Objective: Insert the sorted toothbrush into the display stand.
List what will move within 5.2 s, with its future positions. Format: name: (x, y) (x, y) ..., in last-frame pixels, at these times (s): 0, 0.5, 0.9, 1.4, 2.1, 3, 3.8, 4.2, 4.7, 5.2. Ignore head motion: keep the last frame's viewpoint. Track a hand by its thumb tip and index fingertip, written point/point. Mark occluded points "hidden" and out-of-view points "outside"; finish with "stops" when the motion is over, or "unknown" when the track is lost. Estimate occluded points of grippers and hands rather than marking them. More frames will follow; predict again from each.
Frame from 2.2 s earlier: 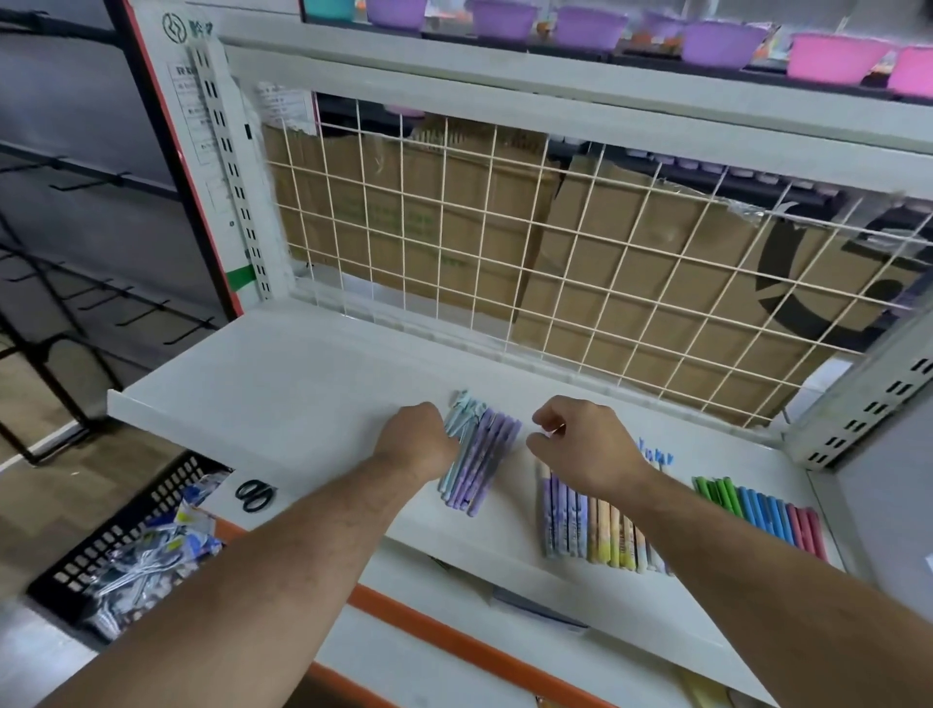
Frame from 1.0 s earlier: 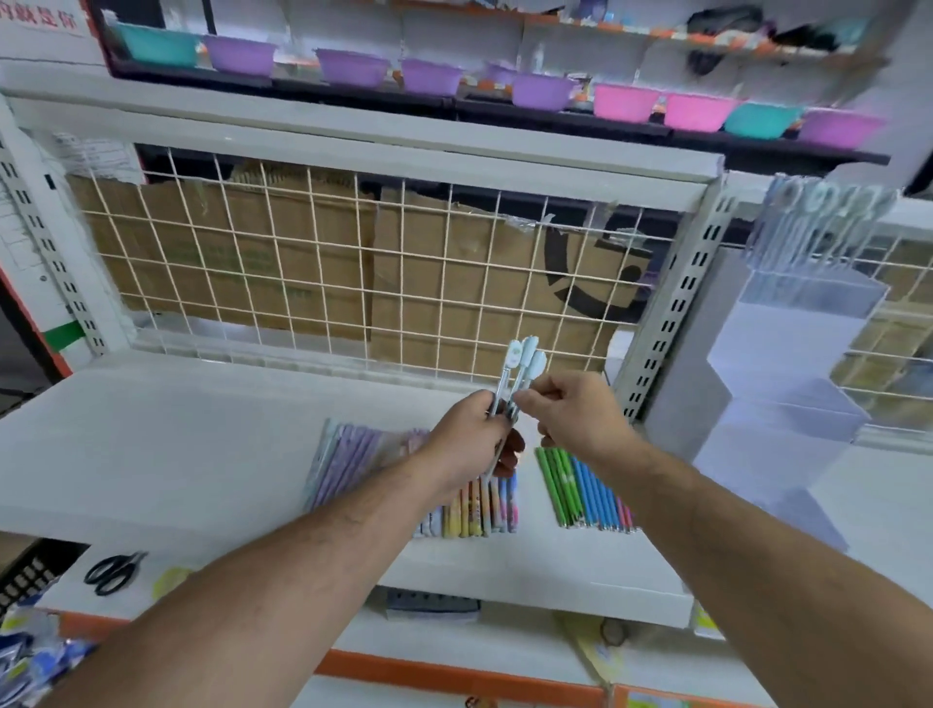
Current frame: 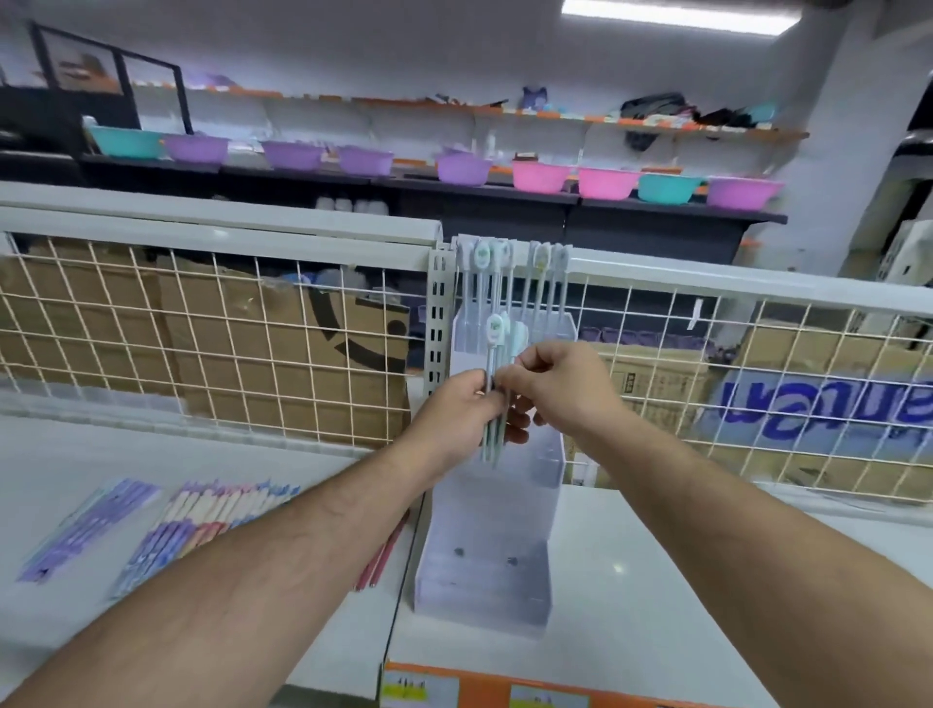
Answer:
light blue toothbrush: (506, 387) (538, 258) (516, 274) (508, 290) (513, 301) hidden hidden hidden hidden hidden
light blue toothbrush: (496, 387) (478, 367) (480, 360) (481, 363) (481, 361) (543, 263) (528, 291) (528, 291) (530, 294) hidden
light blue toothbrush: (488, 385) (476, 368) (479, 361) (480, 364) (480, 364) (480, 367) (481, 366) (481, 365) (483, 363) (534, 289)
left hand: (499, 390)/(517, 397) (485, 376)/(489, 384) (488, 378)/(491, 390) (488, 378)/(494, 391) (488, 378)/(493, 391) (485, 375)/(497, 388) (485, 373)/(498, 387) (486, 373)/(499, 385) (488, 373)/(502, 385) (508, 443)/(512, 431)
right hand: (502, 372)/(516, 385) (540, 246)/(542, 255) (517, 259)/(518, 271) (506, 273)/(512, 282) (530, 292)/(529, 310) (548, 241)/(545, 248) (534, 272)/(531, 284) (538, 275)/(533, 286) (491, 351)/(495, 364) (547, 273)/(543, 280)

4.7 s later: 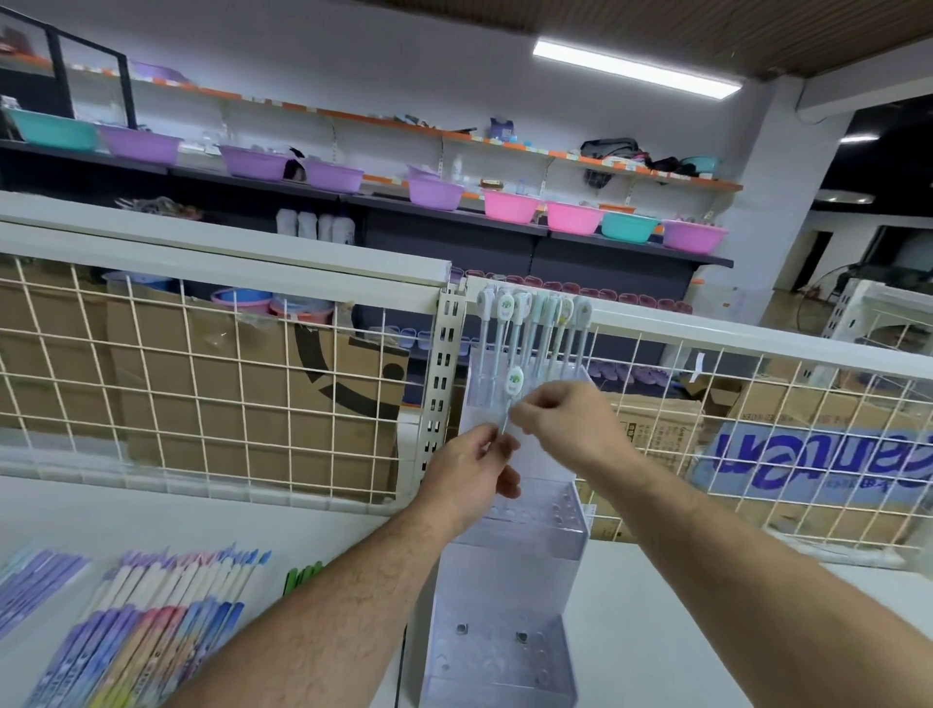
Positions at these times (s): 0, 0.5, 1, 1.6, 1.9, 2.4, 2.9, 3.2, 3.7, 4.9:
light blue toothbrush: (504, 425) (566, 348) (570, 329) (557, 349) (559, 353) (558, 352) hidden hidden hidden hidden
left hand: (507, 434)/(522, 448) (527, 512)/(533, 499) (525, 507)/(531, 502) (527, 506)/(530, 501) (527, 506)/(532, 501) (525, 512)/(529, 503) (506, 536)/(495, 486) (419, 554)/(422, 501) (117, 629)/(148, 569) outside
right hand: (512, 410)/(517, 425) (578, 330)/(574, 338) (579, 305)/(576, 314) (572, 329)/(564, 346) (569, 347)/(564, 365) (559, 415)/(561, 421) (532, 482)/(532, 454) (461, 505)/(464, 470) (147, 613)/(178, 562) (60, 598)/(85, 570)

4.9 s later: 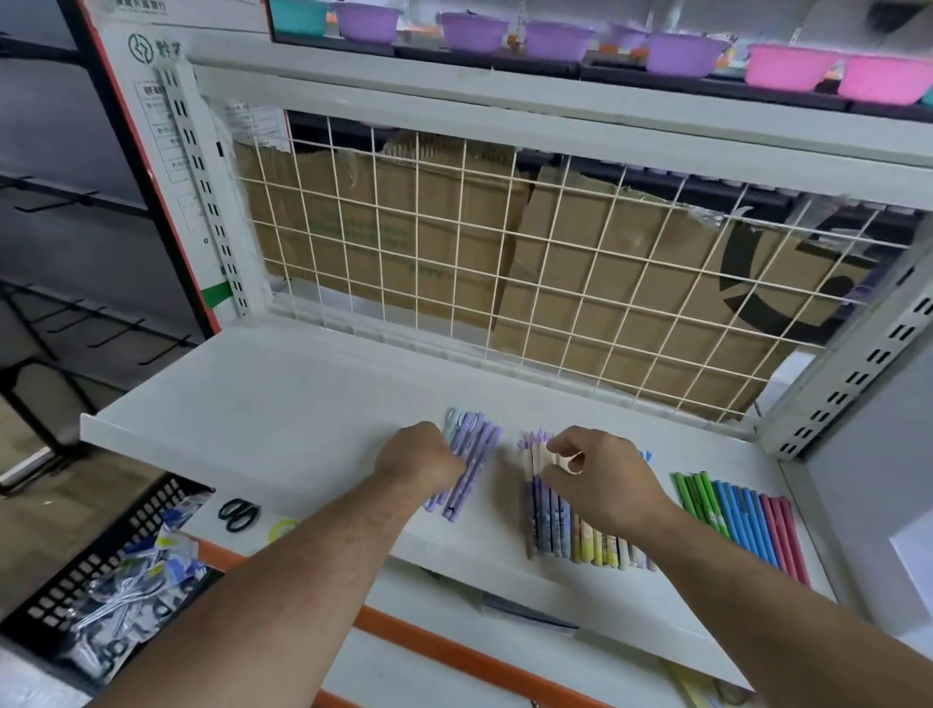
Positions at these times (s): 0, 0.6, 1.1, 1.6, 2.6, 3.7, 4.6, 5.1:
light blue toothbrush: hidden hidden (450, 454) (544, 418) outside outside outside hidden
light blue toothbrush: hidden hidden (455, 454) (550, 421) outside outside outside outside
purple toothbrush: hidden hidden (460, 455) (549, 417) outside outside outside outside
left hand: (442, 459)/(436, 460) (456, 460)/(449, 464) (440, 452)/(438, 467) (548, 421)/(552, 436) outside outside outside outside
right hand: (549, 465)/(548, 444) (562, 462)/(558, 444) (572, 465)/(571, 443) (627, 482)/(624, 458) outside outside outside outside

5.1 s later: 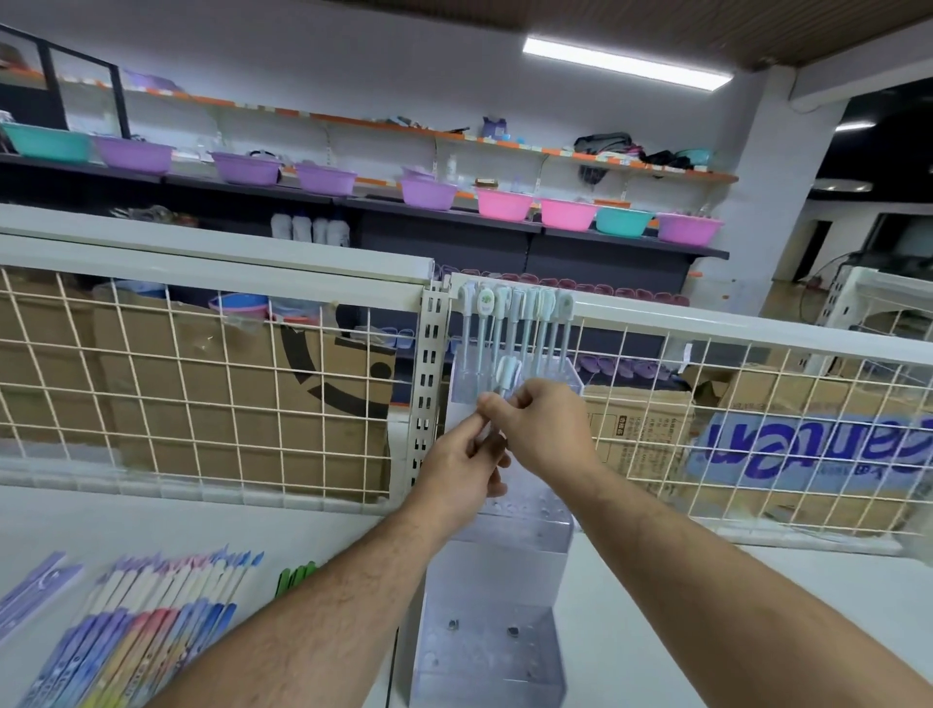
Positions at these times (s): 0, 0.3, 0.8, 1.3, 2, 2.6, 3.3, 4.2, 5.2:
light blue toothbrush: (494, 412) (501, 414) (559, 309) (544, 309) (531, 346) (538, 348) hidden hidden hidden
purple toothbrush: (487, 425) (483, 436) (483, 411) (487, 411) (490, 410) (497, 409) (577, 327) (545, 344) (544, 347)
left hand: (499, 432)/(514, 401) (486, 426)/(515, 413) (483, 434)/(502, 434) (486, 429)/(504, 434) (489, 425)/(506, 441) (490, 425)/(507, 446) (531, 498)/(532, 471) (526, 509)/(531, 476) (518, 483)/(526, 453)
right hand: (482, 393)/(512, 417) (503, 387)/(509, 408) (561, 291)/(564, 293) (542, 292)/(545, 303) (527, 325)/(535, 339) (513, 396)/(522, 418) (577, 321)/(577, 334) (544, 336)/(549, 348) (548, 442)/(544, 421)

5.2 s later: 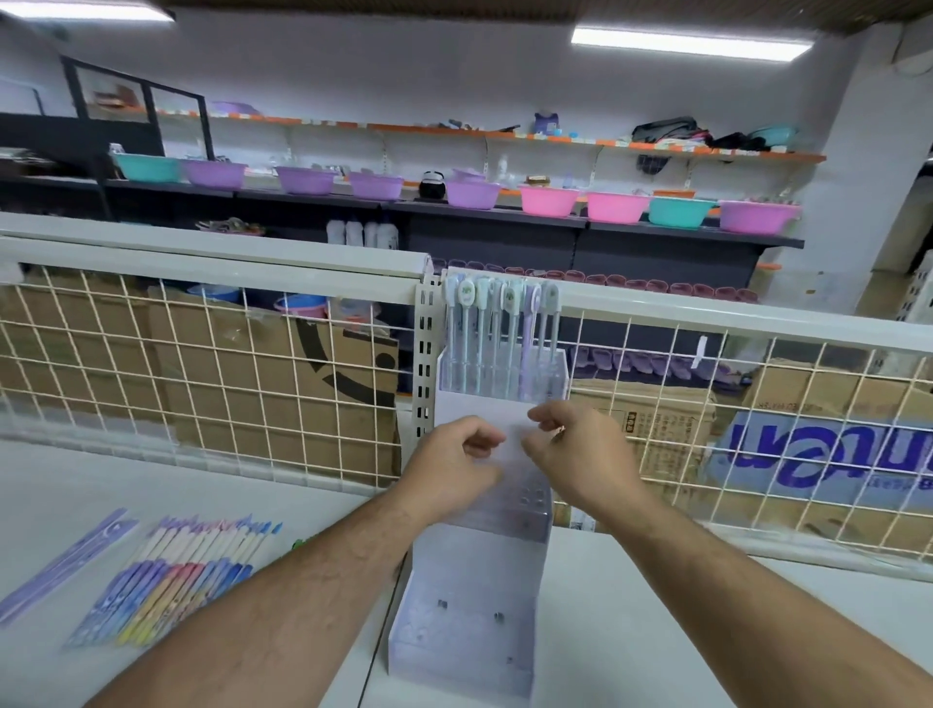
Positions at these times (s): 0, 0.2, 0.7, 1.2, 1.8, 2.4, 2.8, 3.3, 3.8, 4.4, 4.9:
purple toothbrush: hidden hidden hidden hidden (79, 542) (151, 501) (293, 493) (509, 431) (576, 301) (556, 300) (546, 339)
purple toothbrush: hidden hidden hidden hidden (76, 542) (144, 501) (287, 496) (468, 439) (474, 413) stops
purple toothbrush: hidden hidden hidden hidden (86, 542) (157, 501) (296, 497) (463, 436) (468, 414) stops
left hand: (499, 471)/(506, 442) (481, 474)/(485, 448) (270, 525)/(286, 489) (64, 576)/(79, 552) (70, 563)/(72, 553) (146, 522)/(150, 534) (302, 509)/(312, 520) (484, 438)/(490, 453) (478, 420)/(489, 435) stops
right hand: (527, 432)/(528, 411) (510, 459)/(514, 428) (292, 512)/(307, 478) (104, 562)/(125, 531) (113, 545)/(132, 525) (170, 525)/(180, 534) (308, 504)/(310, 521) (506, 423)/(521, 445) (565, 298)/(571, 318) (550, 294)/(557, 313) (539, 341)/(548, 353)

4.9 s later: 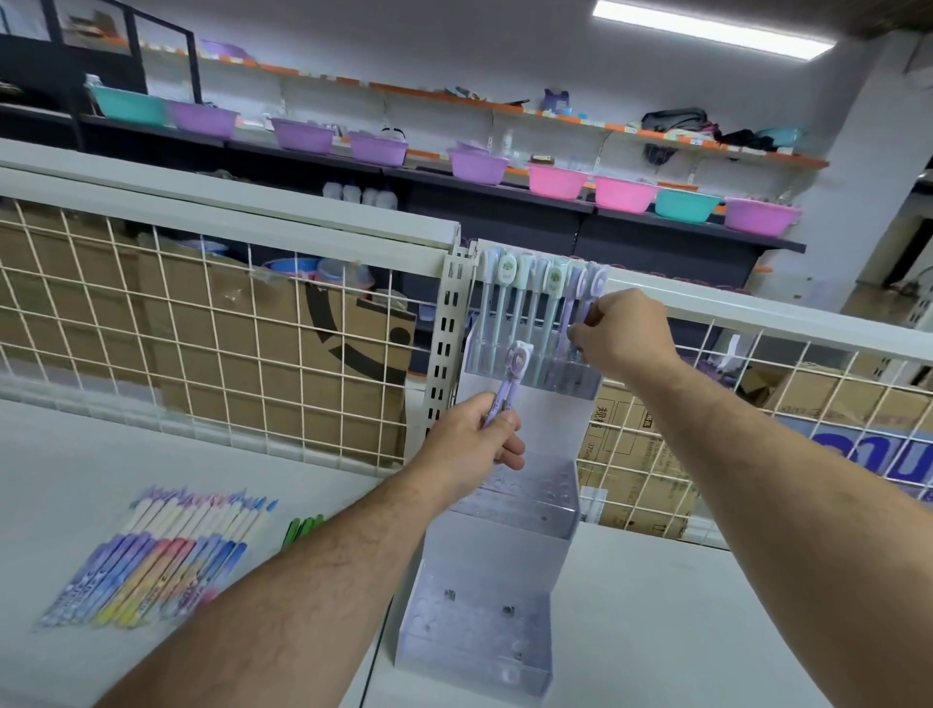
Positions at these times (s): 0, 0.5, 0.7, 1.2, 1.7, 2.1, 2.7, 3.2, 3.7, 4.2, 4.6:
purple toothbrush: (501, 399) (505, 401) (525, 391) (639, 289) (602, 328) (601, 329) hidden hidden hidden hidden hidden
purple toothbrush: (497, 401) (497, 409) (501, 400) (497, 396) (499, 395) (503, 398) (574, 342) (600, 299) (591, 321) (591, 323) (592, 332)
left hand: (509, 411)/(516, 429) (512, 413)/(522, 430) (511, 406)/(526, 418) (504, 397)/(528, 405) (504, 397)/(527, 404) (512, 403)/(533, 413) (535, 457)/(538, 438) (518, 470)/(512, 458) stops
right hand: (574, 327)/(584, 340) (510, 389)/(523, 405) (530, 372)/(538, 390) (653, 260)/(647, 278) (600, 298)/(606, 320) (555, 355)/(567, 381) (578, 315)/(580, 334) (601, 273)/(597, 293) (597, 301)/(596, 329) (600, 304)/(596, 327) (590, 323)/(591, 349)

